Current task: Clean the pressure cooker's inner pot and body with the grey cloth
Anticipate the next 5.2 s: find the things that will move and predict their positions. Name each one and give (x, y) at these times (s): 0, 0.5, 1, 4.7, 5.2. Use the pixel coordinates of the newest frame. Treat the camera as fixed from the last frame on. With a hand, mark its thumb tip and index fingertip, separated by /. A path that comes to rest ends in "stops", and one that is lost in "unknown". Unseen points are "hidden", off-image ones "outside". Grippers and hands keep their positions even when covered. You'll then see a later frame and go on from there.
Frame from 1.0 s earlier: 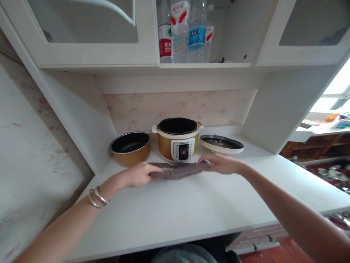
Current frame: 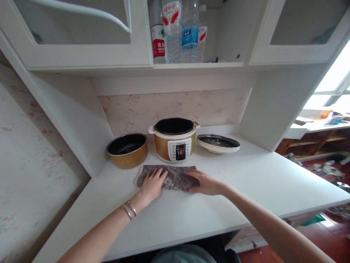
grey patterned cloth: (168, 178) (165, 170) (174, 177) (185, 123) (173, 132)
left hand: (158, 185)/(167, 171) (159, 161)/(162, 156) (162, 161)/(173, 162) (181, 127)/(181, 131) (179, 126)/(178, 124)
right hand: (192, 191)/(186, 173) (176, 175)/(172, 172) (183, 164)/(180, 163) (202, 169)/(199, 172) (202, 169)/(198, 173)

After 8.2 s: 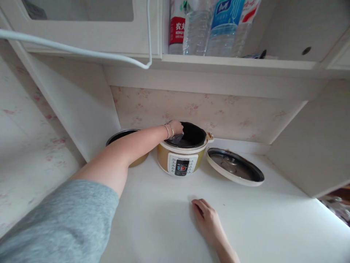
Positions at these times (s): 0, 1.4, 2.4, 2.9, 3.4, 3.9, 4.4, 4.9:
grey patterned cloth: hidden (322, 225) (268, 241) stops
gold inner pot with black lining: (124, 139) (124, 139) (124, 139) (124, 139) (121, 149) (110, 147) (146, 107) (180, 121)

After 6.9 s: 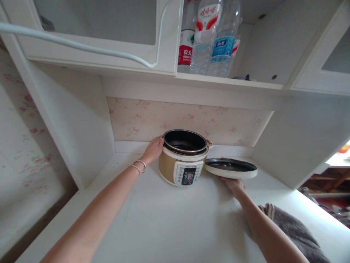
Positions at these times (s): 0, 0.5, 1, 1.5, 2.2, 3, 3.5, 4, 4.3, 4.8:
grey patterned cloth: (290, 230) (290, 230) (290, 230) (290, 230) (290, 230) (290, 230) (290, 230) (274, 230) (260, 213) (189, 194)
white and brown pressure cooker lid: (231, 169) (241, 165) (226, 154) (205, 139) (193, 141) (184, 143) (183, 141) stops
left hand: (163, 139)/(164, 136) (163, 139)/(165, 137) (163, 139)/(165, 137) (160, 139)/(161, 135) (158, 139)/(161, 135) (158, 140)/(158, 134) (157, 140)/(159, 135) (158, 140)/(162, 136) (160, 155)/(161, 148) (178, 194)/(181, 186)
right hand: (222, 176)/(228, 174) (245, 172)/(246, 172) unknown

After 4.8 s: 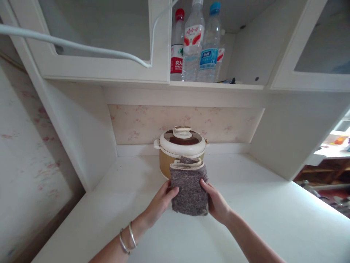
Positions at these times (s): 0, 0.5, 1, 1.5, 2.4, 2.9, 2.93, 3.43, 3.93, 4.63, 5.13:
grey patterned cloth: (189, 188) (185, 188) (195, 191) (175, 193) (189, 202) (197, 201) (197, 202) (176, 208) (183, 221) (172, 192) (191, 121)
left hand: (178, 187)/(180, 181) (177, 191)/(177, 182) (178, 207)/(194, 197) (169, 177)/(174, 182) (171, 192)/(176, 187) (187, 206)/(187, 201) (185, 203)/(186, 200) (160, 172)/(166, 174) (168, 183)/(169, 178) (161, 172)/(159, 168) (178, 127)/(176, 125)

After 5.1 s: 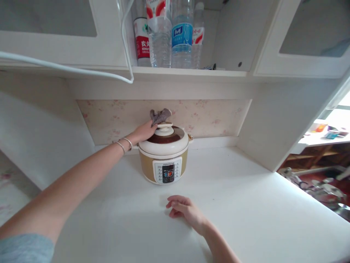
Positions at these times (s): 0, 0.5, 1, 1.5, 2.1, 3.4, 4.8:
grey patterned cloth: (160, 117) (143, 132) (159, 171) (198, 124) (164, 137) (183, 122) (172, 124)
left hand: (156, 123)/(155, 121) (141, 131)/(145, 133) (153, 153)/(164, 158) (138, 150)/(140, 146) (138, 150)/(139, 142) (135, 152)/(138, 143) (173, 131)/(176, 120)
right hand: (171, 203)/(167, 201) (171, 192)/(169, 186) (167, 180)/(163, 154) (200, 120)/(205, 116) (160, 152)/(160, 137) (178, 115)/(183, 115) (184, 110)/(180, 109)

